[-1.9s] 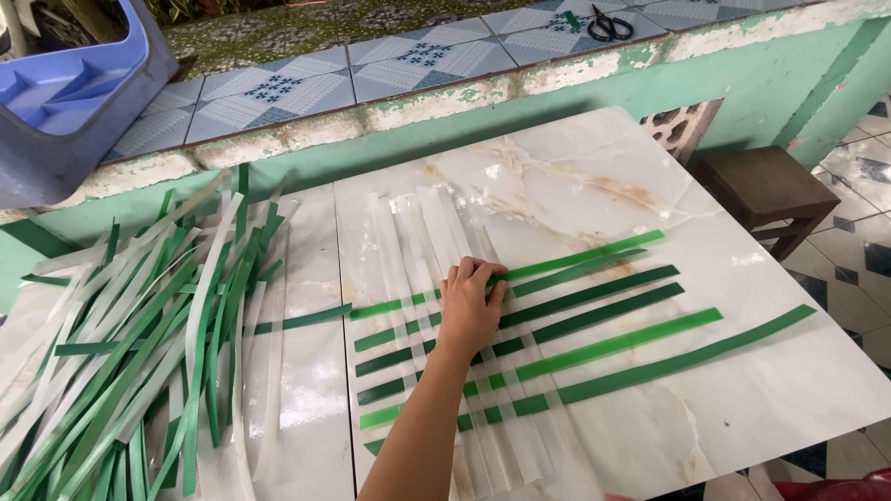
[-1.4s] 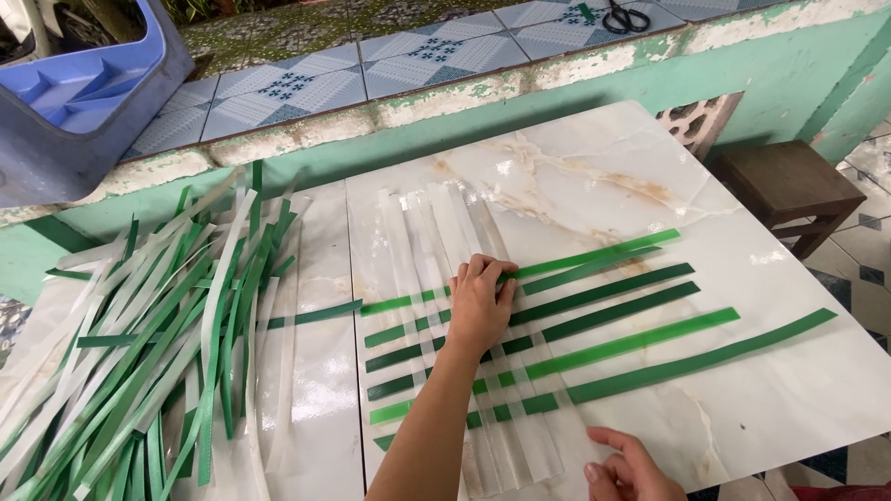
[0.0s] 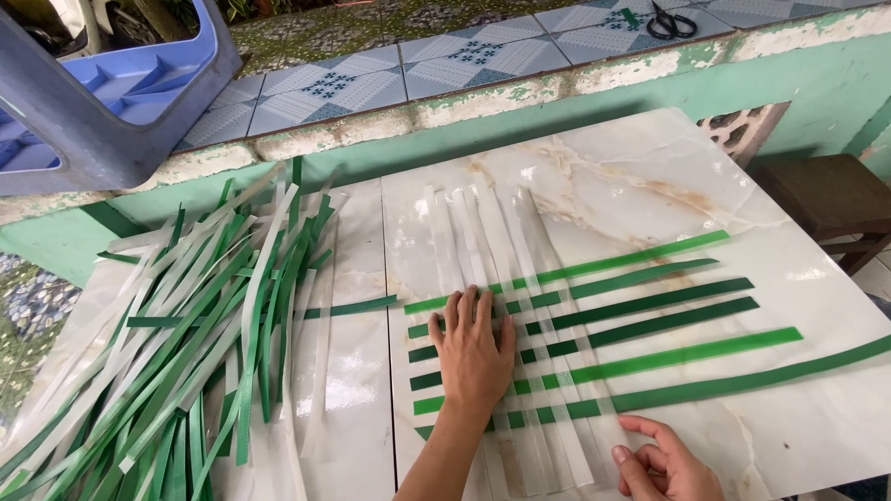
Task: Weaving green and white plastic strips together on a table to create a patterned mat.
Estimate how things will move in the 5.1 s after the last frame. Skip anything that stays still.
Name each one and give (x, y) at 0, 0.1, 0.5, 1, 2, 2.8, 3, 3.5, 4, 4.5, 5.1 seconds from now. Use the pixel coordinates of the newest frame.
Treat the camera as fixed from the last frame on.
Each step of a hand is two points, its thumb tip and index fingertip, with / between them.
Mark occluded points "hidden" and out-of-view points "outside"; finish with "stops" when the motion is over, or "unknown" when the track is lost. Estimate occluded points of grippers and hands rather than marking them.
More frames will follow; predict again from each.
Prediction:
translucent white plastic strip: (578, 334) (578, 333) (579, 334) (579, 335) (578, 337) (580, 340) (574, 341) (569, 340) (563, 342) stops
left hand: (507, 319)/(490, 296) (508, 319)/(492, 298) (515, 322)/(500, 299) (541, 336)/(498, 290) (532, 333)/(498, 293) (543, 339)/(499, 295) (544, 339)/(498, 295) (545, 339)/(497, 294) (544, 339)/(498, 295) (543, 338)/(499, 294) (526, 376)/(493, 293)
right hand: (614, 449)/(616, 426) (614, 449)/(615, 421) (615, 445)/(615, 416) (633, 405)/(639, 386) (564, 306)/(578, 279) (600, 335)/(589, 340) (593, 336)/(584, 341) (585, 332)/(579, 334) (586, 343)/(573, 334) (618, 418)/(592, 350) (609, 418)/(589, 326)

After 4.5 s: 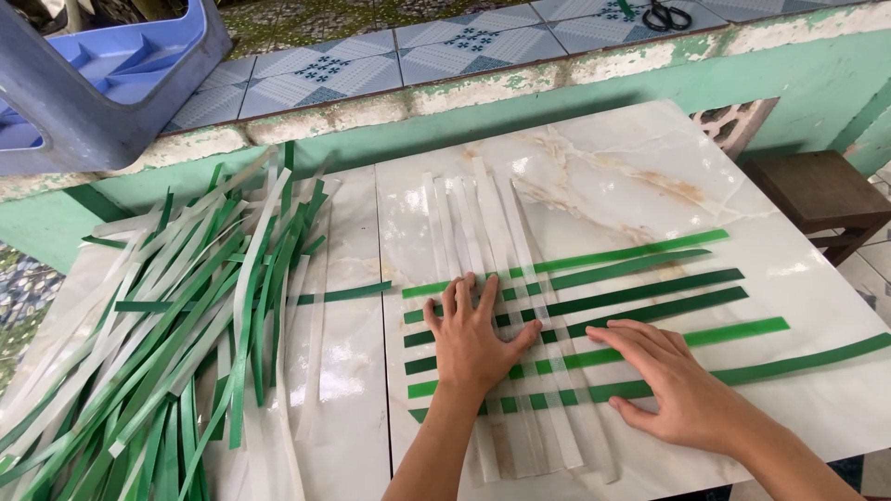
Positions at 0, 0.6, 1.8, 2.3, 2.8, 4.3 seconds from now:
left hand: (538, 323)/(495, 279) (522, 359)/(489, 278) (521, 309)/(474, 271) (511, 314)/(475, 280) (510, 315)/(474, 281) (512, 320)/(468, 285)
right hand: (611, 400)/(587, 334) (602, 401)/(584, 310) (551, 305)/(557, 256) (553, 309)/(560, 283) (543, 312)/(559, 260) (572, 302)/(562, 308)

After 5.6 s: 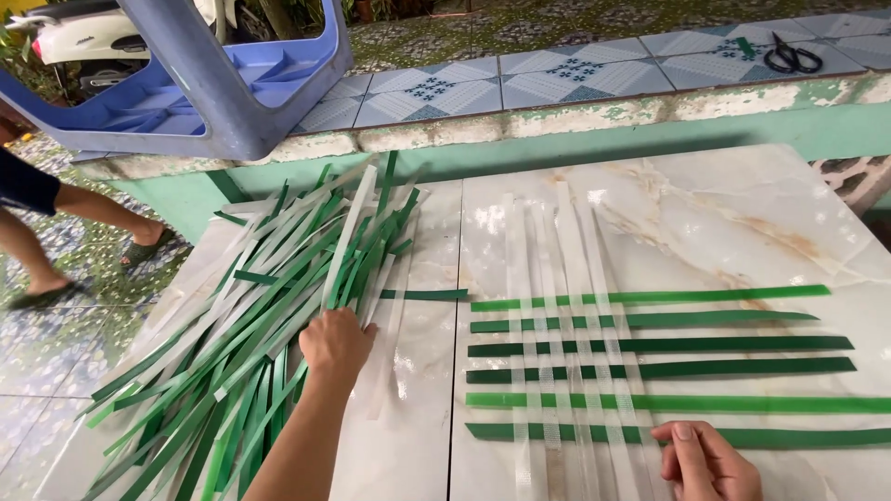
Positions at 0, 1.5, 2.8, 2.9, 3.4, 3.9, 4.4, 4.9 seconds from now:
translucent white plastic strip: (338, 355) (638, 346) (647, 370) (646, 369) (646, 370) (645, 366) (651, 365) (666, 363)
left hand: (377, 328)/(348, 343) (615, 305)/(616, 311) (659, 389)/(635, 337) (658, 390)/(634, 339) (651, 389)/(631, 343) (651, 387)/(630, 340) (668, 438)/(623, 323) (640, 481)/(624, 337)
right hand: (680, 423)/(652, 439) (663, 463)/(647, 457) (684, 491)/(696, 484) (679, 493)/(688, 483) (679, 493)/(677, 468) (677, 481)/(677, 458) (697, 482)/(683, 447) (669, 495)/(686, 427)

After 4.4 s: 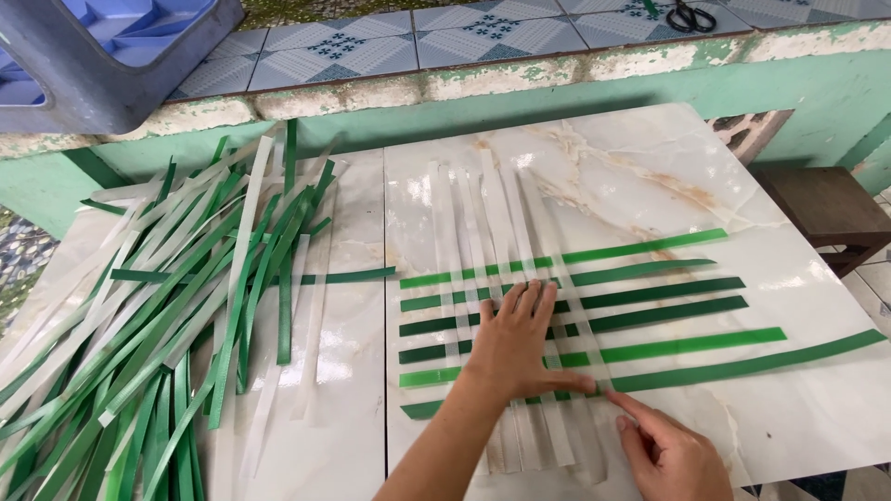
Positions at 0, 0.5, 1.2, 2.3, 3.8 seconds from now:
translucent white plastic strip: (579, 320) (592, 317) (597, 302) (590, 293) (580, 294)
left hand: (596, 390)/(551, 283) (573, 433)/(553, 297) (571, 434)/(551, 298) (570, 433)/(561, 305) (579, 355)/(543, 281)
right hand: (623, 424)/(609, 393) (600, 440)/(611, 375) (582, 435)/(613, 368) (589, 421)/(604, 352) (574, 279)/(580, 253)

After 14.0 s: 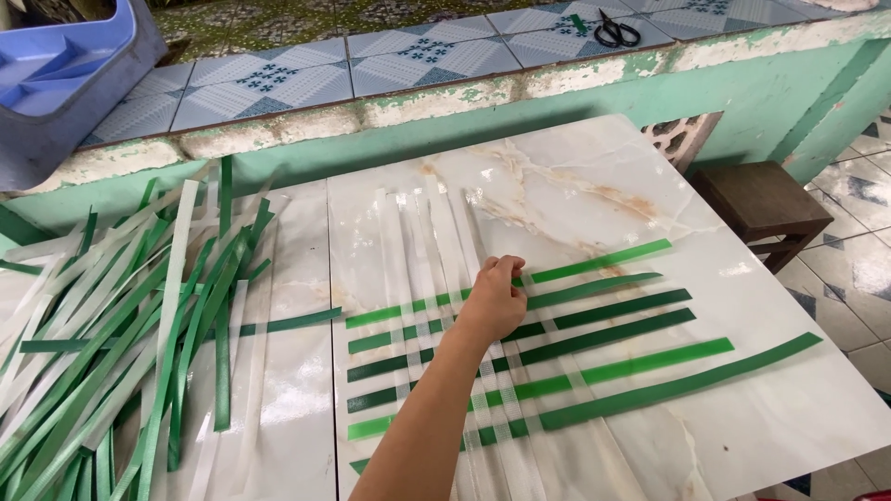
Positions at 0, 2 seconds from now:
left hand: (511, 295)/(520, 266) (483, 338)/(478, 308)

